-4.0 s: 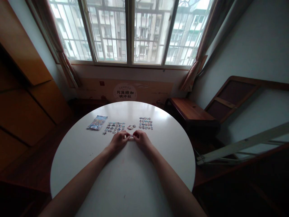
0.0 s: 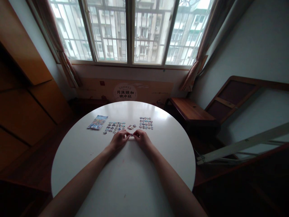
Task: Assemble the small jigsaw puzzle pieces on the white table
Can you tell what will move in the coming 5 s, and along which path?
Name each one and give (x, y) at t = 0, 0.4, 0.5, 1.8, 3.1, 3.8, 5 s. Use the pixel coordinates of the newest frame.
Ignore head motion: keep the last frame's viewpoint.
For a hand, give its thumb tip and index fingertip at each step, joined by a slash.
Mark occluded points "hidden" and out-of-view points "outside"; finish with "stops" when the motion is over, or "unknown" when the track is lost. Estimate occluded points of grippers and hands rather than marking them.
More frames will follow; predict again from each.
small multicolored jigsaw piece: hidden hidden hidden (128, 138) (109, 129) (110, 132) (109, 134)
left hand: (130, 136)/(131, 136) (130, 136)/(132, 133) (129, 137)/(133, 131) (129, 140)/(131, 140) (111, 133)/(110, 131) (109, 135)/(110, 135) (129, 140)/(130, 138)
right hand: (134, 136)/(133, 136) (134, 136)/(133, 136) (134, 136)/(133, 137) (132, 137)/(130, 138) (134, 136)/(131, 135) (134, 136)/(131, 135) (130, 136)/(128, 131)

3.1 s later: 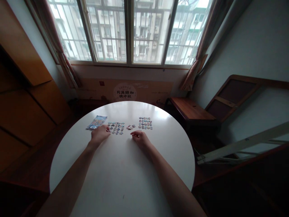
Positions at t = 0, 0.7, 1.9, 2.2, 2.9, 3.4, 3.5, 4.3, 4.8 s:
left hand: (110, 133)/(110, 131) (109, 135)/(109, 135) (128, 140)/(130, 139) (128, 140)/(130, 138) (129, 135)/(130, 131) (131, 137)/(130, 137) stops
right hand: (133, 136)/(130, 135) (133, 136)/(131, 135) (129, 136)/(127, 131) (128, 136)/(128, 130) (134, 130)/(133, 129) (132, 133)/(132, 131) (132, 133)/(132, 132) (133, 134)/(131, 133) (134, 135)/(132, 135)

